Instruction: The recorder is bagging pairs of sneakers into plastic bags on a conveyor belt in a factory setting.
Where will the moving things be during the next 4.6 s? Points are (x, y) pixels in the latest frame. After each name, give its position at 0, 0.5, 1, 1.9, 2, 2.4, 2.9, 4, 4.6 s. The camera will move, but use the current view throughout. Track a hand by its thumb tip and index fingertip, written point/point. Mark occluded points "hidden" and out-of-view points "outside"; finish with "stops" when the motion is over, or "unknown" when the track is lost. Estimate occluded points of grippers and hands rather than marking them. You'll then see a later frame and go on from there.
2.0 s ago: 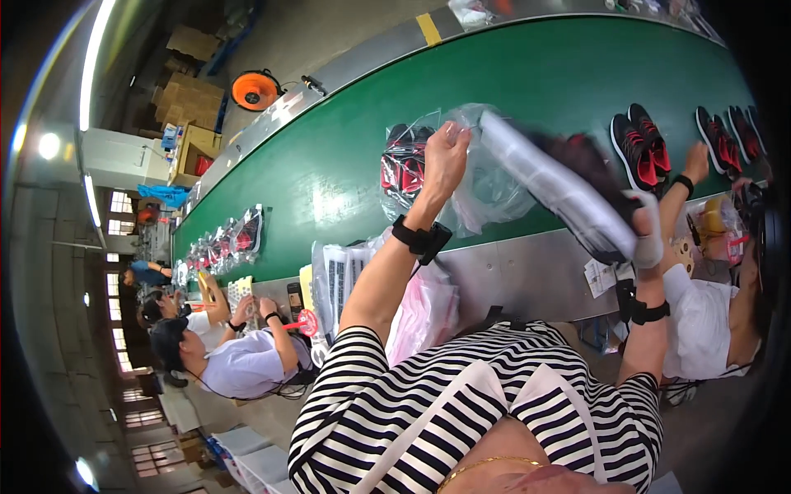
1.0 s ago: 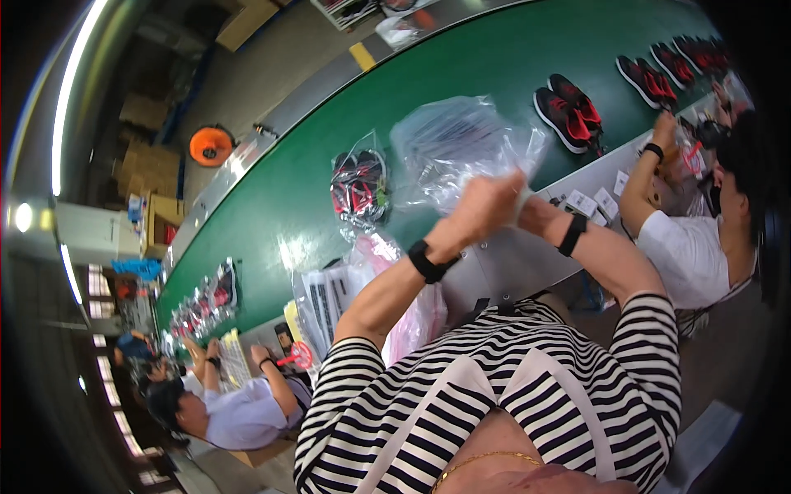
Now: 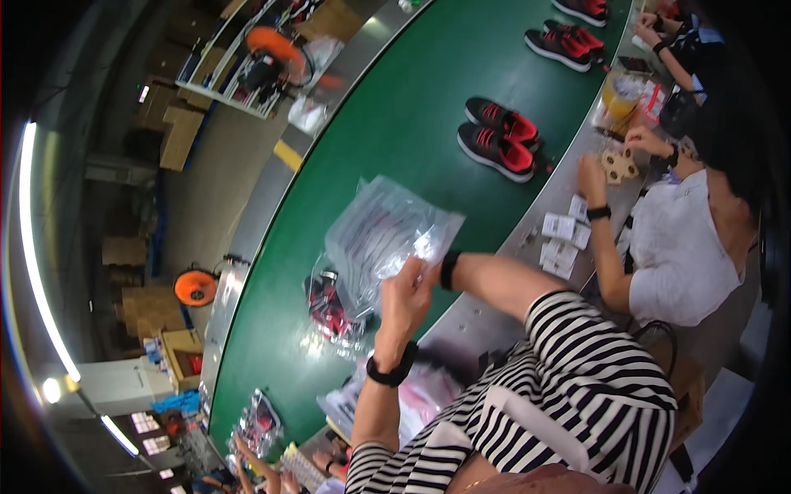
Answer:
black and red sneaker pair: (371, 253) (339, 294) stops
black and red sneaker pair: (499, 138) (499, 138) (499, 138) (499, 138) (499, 138) (470, 164) (463, 169) (416, 286) (402, 258)
clear plastic bag: (364, 284) (338, 290) stops
clear plastic bag: (393, 241) (416, 263) (442, 256) (382, 247) (385, 246) (394, 258) (397, 266) (415, 280) (406, 257)
left hand: (427, 269)/(420, 271) (396, 257)/(401, 255) (415, 277)/(423, 281) (339, 235)/(340, 242) (343, 232)/(344, 239) (352, 243)/(351, 245) (347, 243)/(351, 243) (464, 288)/(463, 284) (476, 278)/(472, 270)
right hand: (390, 277)/(384, 266) (422, 274)/(421, 268) (446, 284)/(437, 267) (447, 246)/(439, 224) (482, 211)/(479, 180) (501, 204)/(502, 188) (553, 171)/(529, 148) (444, 278)/(442, 265) (450, 286)/(441, 268)

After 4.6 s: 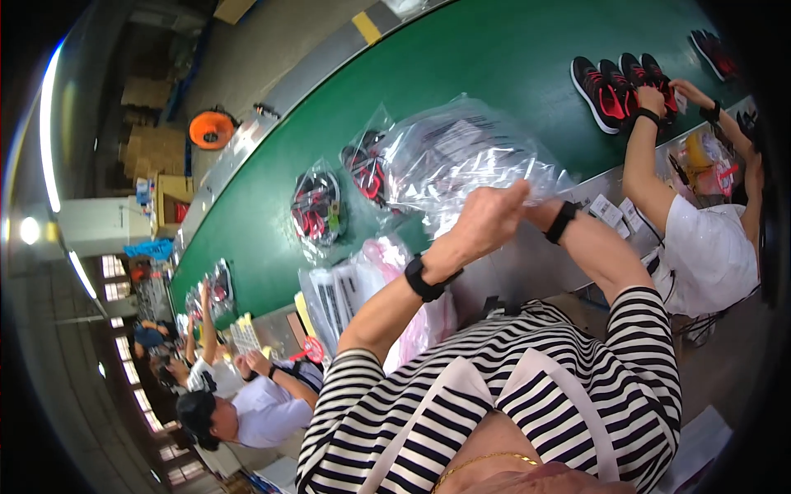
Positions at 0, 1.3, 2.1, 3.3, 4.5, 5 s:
black and red sneaker pair: (451, 161) (394, 182) stops
black and red sneaker pair: (602, 93) (602, 93) (587, 90) (550, 213) (505, 213) (472, 141)
clear plastic bag: (457, 161) (396, 180) stops
clear plastic bag: hidden (523, 240) (529, 108) (466, 155) (527, 197) (492, 136)
left hand: (524, 212)/(524, 201) (523, 281)/(531, 272) (473, 108)/(468, 110) (529, 171)/(529, 170) (576, 202)/(572, 196) (513, 194)/(505, 193)
right hand: (483, 212)/(481, 191) (527, 193)/(513, 179) (581, 126)/(593, 109) (554, 240)/(569, 206) (497, 232)/(485, 224) (455, 198)/(447, 194)

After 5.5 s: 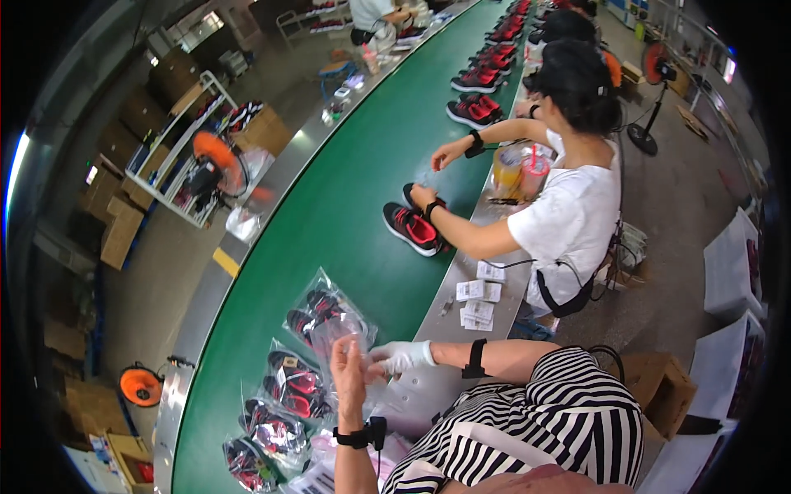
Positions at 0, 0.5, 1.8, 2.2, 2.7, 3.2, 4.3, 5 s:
black and red sneaker pair: (415, 222) (415, 222) (415, 222) (415, 222) (415, 222) (415, 222) (370, 275) (386, 338)
clear plastic bag: (365, 370) (380, 349) (379, 347) (397, 371) (398, 389) (399, 383) (370, 374) (332, 377)
left hand: (350, 344)/(352, 342) (338, 344)/(342, 344) (339, 353)/(333, 343) (370, 372)/(365, 363) (375, 386)/(375, 379) (375, 379)/(365, 372) (319, 355)/(322, 355) (293, 354)/(297, 353)
right hand: (369, 368)/(375, 372) (407, 338)/(403, 310) (407, 298)/(405, 298) (418, 324)/(423, 318) (419, 325)/(424, 314) (412, 299)/(416, 279) (417, 258)/(408, 275) (427, 336)/(428, 324)

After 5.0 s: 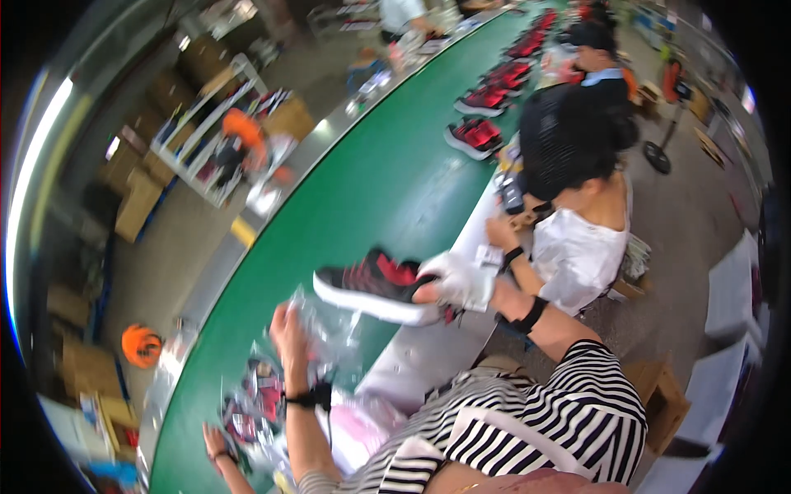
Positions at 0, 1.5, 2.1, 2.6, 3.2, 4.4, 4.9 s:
black and red sneaker pair: (377, 288) (309, 400) (314, 383) (301, 353) (272, 346) (270, 380) (270, 380)
clear plastic bag: (324, 336) (290, 389) (275, 392) (271, 377) (267, 348) (270, 379) (270, 379)
left hand: (290, 308)/(294, 308) (360, 307)/(360, 305) (349, 299)/(348, 294) (387, 342)/(387, 328) (319, 392)/(305, 382) (354, 447)/(341, 440) (346, 446)/(348, 444)
right hand: (417, 298)/(421, 291) (385, 404)/(380, 386) (371, 378)/(362, 355) (361, 324)/(351, 315) (325, 362)/(316, 350) (439, 385)/(441, 381) (447, 366)/(449, 362)

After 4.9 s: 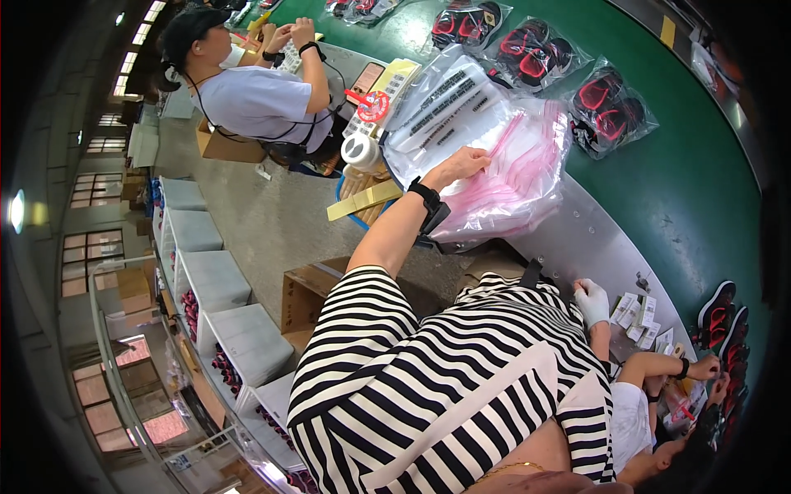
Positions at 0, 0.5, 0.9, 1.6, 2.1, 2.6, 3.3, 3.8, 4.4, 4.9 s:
black and red sneaker pair: (717, 315) (717, 315) (717, 315) (717, 315) (717, 315) (717, 315) (717, 315) (717, 315) (717, 315) (687, 220)
bunch of clear bags with pink strips: (482, 167) (481, 132) (484, 142) (465, 136) (451, 108) (528, 96) (629, 200) (665, 238) (656, 162) (689, 148)
clear plastic bag: hidden hidden hidden hidden hidden hidden (619, 211) (618, 195) (602, 200) (629, 207)
left hand: (489, 163)/(489, 164) (477, 150)/(475, 148) (492, 160)/(479, 147) (438, 141)/(429, 139) (400, 71)/(411, 78) (517, 17)/(535, 27) (647, 159)/(649, 157) (675, 234)/(676, 228) (675, 139)/(671, 139) (700, 148)/(696, 145)
right hand: (579, 285)/(578, 284) (584, 285)/(583, 284) (587, 282)/(586, 280) (590, 278)/(588, 278) (590, 280)/(589, 278) (597, 272)/(591, 271) (661, 246)/(659, 260) (621, 234)/(627, 216) (681, 231)/(673, 222) (666, 238)/(677, 243)

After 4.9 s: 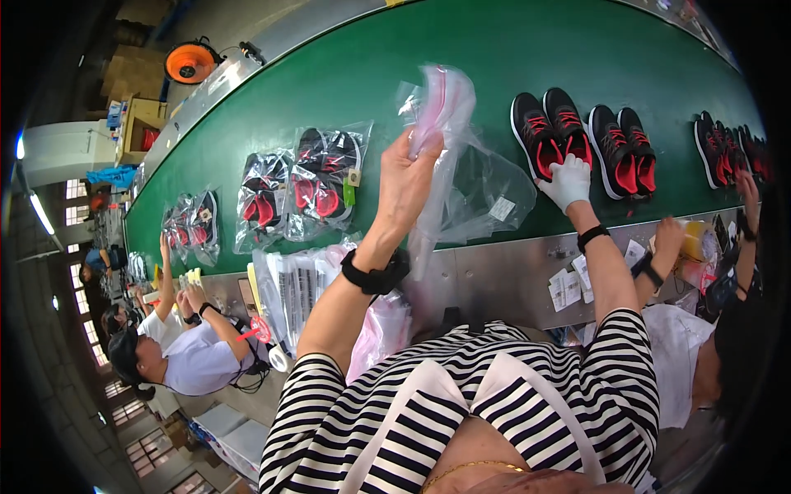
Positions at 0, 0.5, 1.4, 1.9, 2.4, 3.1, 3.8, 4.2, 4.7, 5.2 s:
black and red sneaker pair: (550, 133) (591, 147) (544, 223) (466, 178) (382, 156) stops
bunch of clear bags with pink strips: (435, 154) (434, 156) (520, 240) (499, 224) (411, 205) (452, 309) (457, 314) (445, 269) (438, 256) (475, 223)
clear plastic bag: (488, 191) (491, 170) (539, 133) (454, 144) (394, 126) stops
clear plastic bag: hidden hidden hidden hidden hidden hidden hidden hidden (488, 274) (466, 273)
left hand: (443, 139)/(445, 132) (434, 126)/(438, 122) (559, 286)/(571, 280) (490, 263)/(487, 243) (396, 188)/(406, 168) (453, 273)/(451, 259) (459, 258)/(481, 278) (427, 240)/(467, 241) (436, 227)/(444, 234) (443, 214)/(440, 223)
right hand: (540, 182)/(556, 169) (689, 232)/(655, 192) (541, 262)/(534, 243) (475, 246)/(484, 236) (452, 227)/(460, 202) (466, 235)/(478, 237) (455, 226)/(469, 222) (462, 280)/(476, 276) (536, 279)/(556, 264) (485, 281)/(487, 264)

